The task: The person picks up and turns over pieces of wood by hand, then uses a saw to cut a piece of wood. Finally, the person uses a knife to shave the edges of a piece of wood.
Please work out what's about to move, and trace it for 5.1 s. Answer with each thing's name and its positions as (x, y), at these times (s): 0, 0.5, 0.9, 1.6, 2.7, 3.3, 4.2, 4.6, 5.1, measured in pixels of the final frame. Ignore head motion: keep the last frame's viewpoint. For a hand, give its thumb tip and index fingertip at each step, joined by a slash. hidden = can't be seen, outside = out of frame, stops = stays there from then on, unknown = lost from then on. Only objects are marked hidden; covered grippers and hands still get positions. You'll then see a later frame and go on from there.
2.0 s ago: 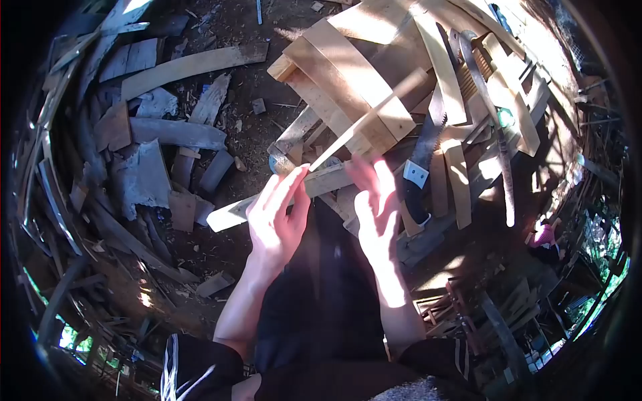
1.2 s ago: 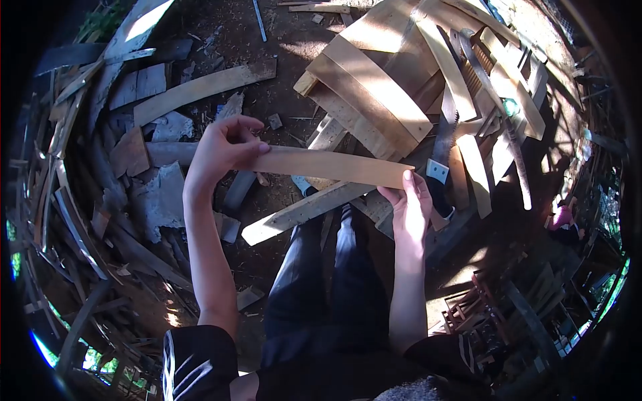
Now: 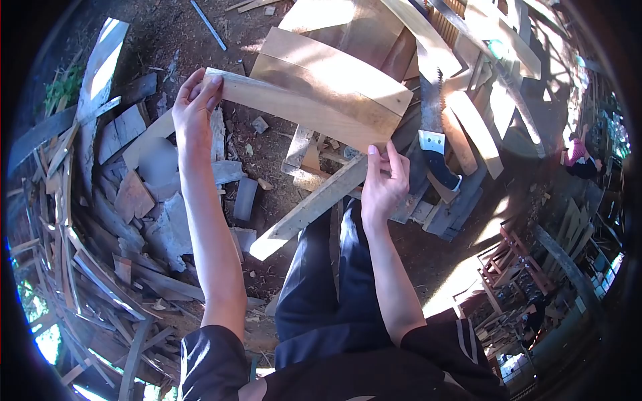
short light wooden slat: (299, 108) (288, 106) (290, 104) (294, 106) (388, 20) (384, 15) stops
left hand: (215, 79)/(204, 72) (239, 89)/(245, 93) (241, 87)/(248, 90) (299, 116)/(301, 122) outside outside outside unknown
right hand: (372, 150)/(385, 142) (359, 157)/(382, 128) (364, 153)/(380, 128) (365, 156)/(383, 129) (485, 122)/(501, 126) (488, 119)/(503, 120) (486, 122)/(505, 125) (477, 139)/(496, 143) (491, 121)/(504, 128)

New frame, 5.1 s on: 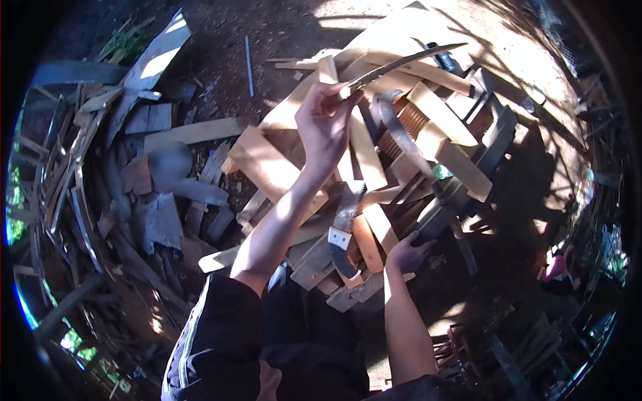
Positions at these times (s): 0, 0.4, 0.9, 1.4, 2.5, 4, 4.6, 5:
long thin wooden slat: (401, 62) (352, 232) (298, 220) (232, 198) (239, 178) (241, 179) stops
left hand: (355, 98)/(346, 94) (270, 243)/(274, 229) (246, 266)/(246, 254) (260, 257)/(258, 244) (264, 202)/(259, 196) (240, 181)/(246, 179) (222, 157)/(225, 151) (223, 156)/(226, 151)
right hand: (419, 233)/(435, 241) (422, 237)/(437, 241) (316, 212)/(331, 190) (242, 218)/(246, 200) (301, 228)/(305, 226) stops

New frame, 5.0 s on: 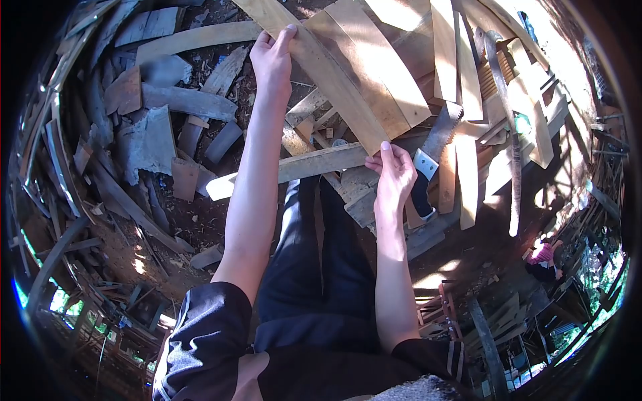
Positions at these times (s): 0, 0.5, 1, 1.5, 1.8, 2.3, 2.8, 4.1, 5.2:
short light wooden slat: (443, 47) (443, 47) (443, 47) (443, 47) (443, 47) (443, 47) (443, 47) (400, 27) (317, 53)
long thin wooden slat: (316, 64) (317, 63) (317, 61) (312, 58) (294, 68) (324, 95) (506, 114) (506, 97) (506, 97)
left hand: (292, 26)/(291, 25) (291, 27)/(290, 25) (289, 28)/(289, 24) (285, 28)/(287, 25) (270, 38)/(271, 31) (328, 90)/(329, 77) (456, 107)/(451, 84) (415, 89)/(408, 67) (330, 111)/(331, 99)
right hand: (387, 142)/(384, 146) (387, 144)/(384, 146) (388, 145)/(384, 147) (386, 144)/(381, 146) (381, 156)/(378, 157) (413, 218)/(414, 204) (507, 190)/(502, 185) (464, 127)/(482, 120) (473, 116)/(480, 112)

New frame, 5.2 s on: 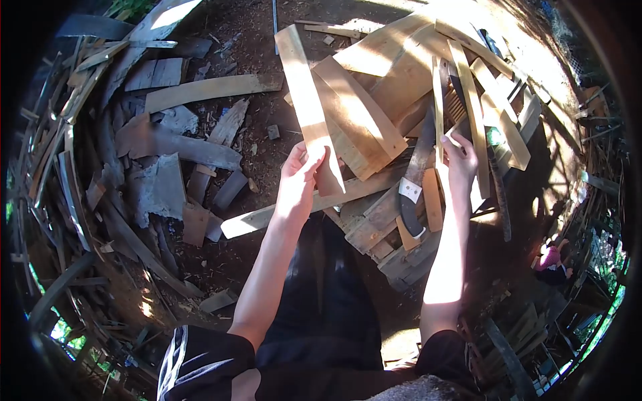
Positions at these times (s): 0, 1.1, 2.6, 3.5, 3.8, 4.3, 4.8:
short light wooden slat: (310, 108) (318, 120) stops
short pale wooden board: (438, 108) (452, 123) stops
left hand: (324, 153)/(324, 144) (344, 154)/(338, 150) (322, 134)/(324, 137) (322, 133)/(323, 134) (296, 112)/(292, 115) (280, 96)/(281, 95) (277, 89)/(279, 92)
right hand: (444, 139)/(451, 134) (402, 179)/(409, 174) (373, 176)/(372, 177) (378, 167)/(372, 176) (378, 168)/(372, 176) (387, 171)/(375, 177) (381, 170)/(374, 176)

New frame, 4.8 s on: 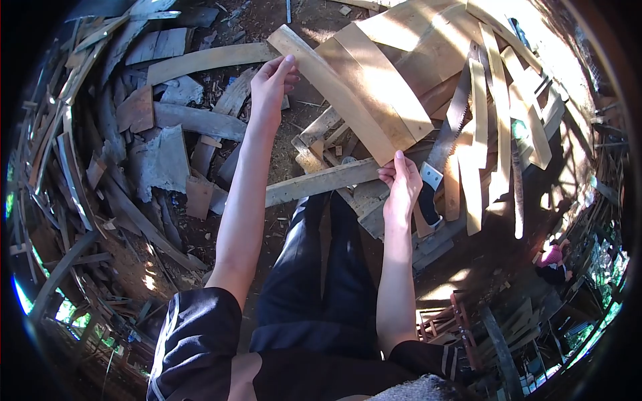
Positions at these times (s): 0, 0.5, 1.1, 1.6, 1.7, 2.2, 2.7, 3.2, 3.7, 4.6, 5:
short light wooden slat: (337, 92) (337, 91) (335, 90) (337, 91) (337, 91) (335, 93) (335, 92) (352, 109) (364, 120) (316, 97) (330, 92)
left hand: (290, 57)/(292, 60) (300, 47)/(300, 56) (305, 47)/(304, 52) (306, 47)/(305, 53) (305, 47)/(305, 53) (305, 48)/(304, 54) (307, 49)/(292, 39) (293, 57)/(294, 50) (308, 66)/(308, 59) (294, 82)/(288, 74) (316, 80)/(308, 65)
right hand: (401, 152)/(393, 158) (401, 152)/(394, 159) (402, 152)/(393, 159) (404, 153)/(398, 159) (405, 153)/(399, 159) (392, 155)/(392, 159) (392, 154)/(392, 161) (403, 177)/(402, 180) (411, 187)/(410, 189) (381, 157)/(385, 156) (386, 158)/(388, 160)

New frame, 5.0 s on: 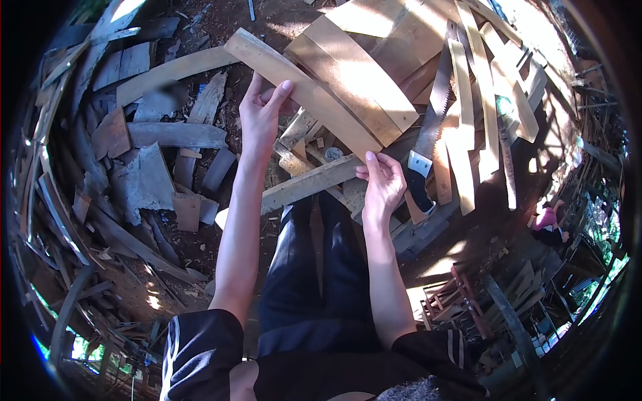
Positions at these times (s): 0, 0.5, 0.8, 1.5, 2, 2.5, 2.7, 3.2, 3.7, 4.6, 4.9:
short light wooden slat: (306, 92) (314, 93) (313, 92) (314, 92) (312, 91) (301, 80) (302, 81) (305, 82) (308, 83) (310, 82) (311, 87)
left hand: (290, 83)/(279, 66) (298, 82)/(277, 63) (295, 80)/(275, 61) (295, 80)/(270, 61) (297, 80)/(266, 65) (300, 78)/(264, 64) (301, 79)/(271, 65) (289, 68)/(274, 65) (287, 61)/(279, 62) (298, 62)/(283, 54) (297, 58)/(263, 51)
right hand: (372, 154)/(375, 155) (378, 154)/(380, 155) (378, 152)/(380, 152) (379, 150)/(380, 151) (390, 136)/(407, 131) (348, 74)/(380, 53) (347, 72)/(378, 51) (348, 72)/(377, 51) (353, 74)/(380, 55) (350, 71)/(379, 53) (358, 73)/(397, 53)

